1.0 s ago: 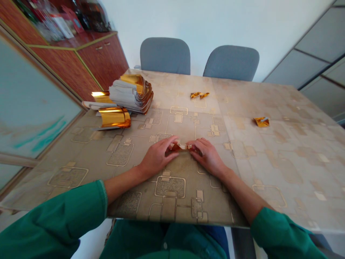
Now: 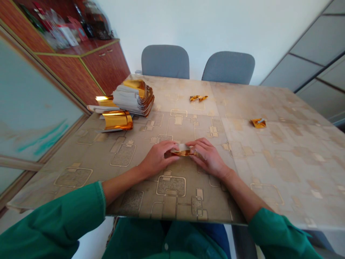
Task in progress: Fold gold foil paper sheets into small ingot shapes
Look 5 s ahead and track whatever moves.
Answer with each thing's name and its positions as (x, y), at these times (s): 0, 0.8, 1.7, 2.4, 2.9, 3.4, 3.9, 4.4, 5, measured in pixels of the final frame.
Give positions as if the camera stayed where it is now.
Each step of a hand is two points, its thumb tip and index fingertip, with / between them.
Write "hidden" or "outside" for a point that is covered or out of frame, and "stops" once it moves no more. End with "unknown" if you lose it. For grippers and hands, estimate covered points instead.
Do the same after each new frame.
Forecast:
gold foil sheet with white back: (183, 150) (186, 144) (193, 145) (250, 122) stops
gold foil sheet with white back: hidden hidden hidden hidden (143, 125) (182, 150) (181, 151) (187, 151) (179, 154)
left hand: (178, 154)/(179, 152) (180, 141)/(179, 137) (181, 151)/(187, 136) (112, 129)/(113, 130) (132, 138)/(141, 136) (174, 162)/(178, 162) (173, 158)/(175, 143) (172, 148)/(176, 130) (165, 144)/(175, 141)
right hand: (191, 155)/(190, 157) (195, 149)/(194, 136) (200, 143)/(201, 132) (231, 132)/(230, 122) (214, 135)/(206, 130) (191, 153)/(189, 155) (189, 155)/(187, 151) (194, 150)/(198, 127) (189, 166)/(187, 167)

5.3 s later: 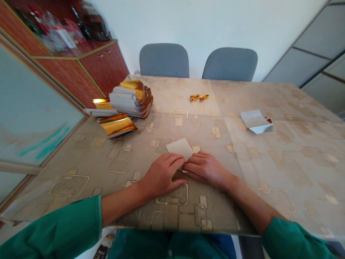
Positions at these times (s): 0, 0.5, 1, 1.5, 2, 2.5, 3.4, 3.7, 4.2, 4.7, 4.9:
gold foil sheet with white back: (181, 152) (186, 156) (187, 155) (187, 155) (188, 153) (189, 153) (188, 153) (187, 154) (188, 157) stops
left hand: (186, 179)/(185, 164) (182, 169)/(181, 167) (182, 165)/(182, 148) (183, 169)/(188, 164) (183, 170)/(189, 161) (183, 170)/(190, 161) (189, 184)/(194, 164) (189, 188)/(192, 165) stops
right hand: (185, 171)/(186, 171) (197, 167)/(194, 170) (193, 160)/(194, 164) (192, 156)/(191, 159) (229, 124)/(229, 115) (317, 136)/(303, 124) (192, 151)/(194, 154) (188, 150)/(191, 151) (189, 150)/(194, 152) stops

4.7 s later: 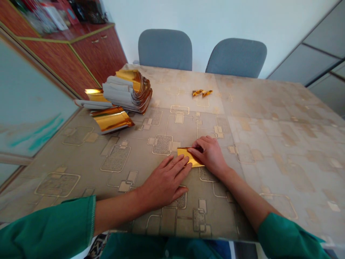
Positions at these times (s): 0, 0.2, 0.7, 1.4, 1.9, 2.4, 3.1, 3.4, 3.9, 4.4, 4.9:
left hand: (188, 189)/(192, 166) (188, 189)/(192, 165) (187, 189)/(191, 167) (185, 196)/(191, 168) (178, 188)/(183, 168) (184, 172)/(185, 167) (183, 167)/(181, 167) (181, 160)/(181, 160) (181, 156)/(182, 149) (184, 158)/(183, 157) (192, 184)/(194, 162)
right hand: (189, 149)/(194, 151) (189, 149)/(194, 150) (192, 143)/(197, 146) (200, 172)/(195, 167) (199, 170)/(194, 167) (207, 170)/(201, 167) (196, 164)/(194, 166) (197, 161)/(193, 160) (193, 154)/(194, 152) stops

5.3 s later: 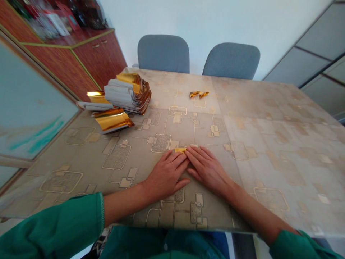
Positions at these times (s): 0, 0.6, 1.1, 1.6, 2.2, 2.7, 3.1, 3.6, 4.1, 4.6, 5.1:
gold foil sheet with white back: (184, 151) (187, 152) (186, 153) (186, 153) (186, 153) (187, 153) (188, 153) (190, 156) (188, 156) stops
left hand: (189, 180)/(191, 160) (188, 182)/(191, 160) (178, 171)/(182, 159) (183, 172)/(188, 155) (177, 177)/(185, 157) (178, 160)/(181, 149) (179, 160)/(182, 152) (182, 165)/(182, 153) (182, 162)/(182, 155) (182, 166)/(177, 164) (181, 166)/(179, 165)
right hand: (190, 164)/(186, 152) (192, 172)/(189, 157) (195, 163)/(192, 160) (194, 158)/(192, 150) (195, 154)/(194, 151) (200, 153)/(198, 147) (196, 159)/(195, 150) (193, 164)/(194, 152) (191, 163)/(191, 154) (188, 167)/(189, 162) (195, 166)/(195, 166)

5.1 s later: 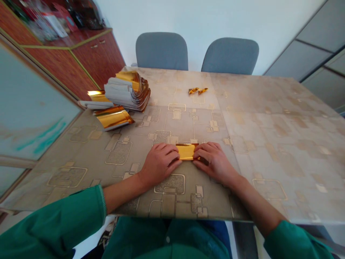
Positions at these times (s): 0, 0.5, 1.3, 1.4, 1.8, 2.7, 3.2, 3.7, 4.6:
left hand: (181, 160)/(179, 159) (179, 155)/(175, 157) (180, 153)/(178, 150) (182, 154)/(184, 151) (185, 162)/(189, 157) (180, 173)/(185, 160) (187, 177)/(189, 158) (181, 178)/(186, 160) (179, 168)/(178, 158)
right hand: (194, 160)/(194, 160) (195, 155)/(197, 157) (195, 154)/(200, 157) (195, 153)/(201, 156) (196, 152)/(202, 154) (198, 165)/(195, 156) (188, 168)/(189, 152) (200, 162)/(199, 154) (197, 152)/(190, 150)

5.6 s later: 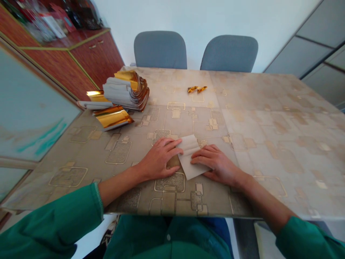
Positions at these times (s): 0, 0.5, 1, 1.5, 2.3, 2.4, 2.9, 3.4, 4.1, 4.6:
gold foil sheet with white back: (191, 156) (191, 155) (190, 150) (189, 147) (188, 150) (188, 150) (187, 147) (187, 150) (189, 151) (189, 152)
left hand: (176, 166)/(182, 155) (180, 155)/(182, 154) (178, 154)/(183, 155) (179, 155)/(183, 151) (176, 154)/(180, 154) (176, 154)/(180, 154) (175, 154)/(181, 152) (176, 156)/(186, 150) (182, 166)/(184, 155) (183, 158)/(183, 155)
right hand: (200, 169)/(192, 164) (199, 165)/(195, 160) (197, 155)/(193, 153) (196, 150)/(193, 148) (200, 156)/(193, 154) (199, 157)/(193, 155) (193, 153)/(193, 153) (190, 164)/(189, 153) (198, 149)/(200, 152) (189, 143)/(186, 137)

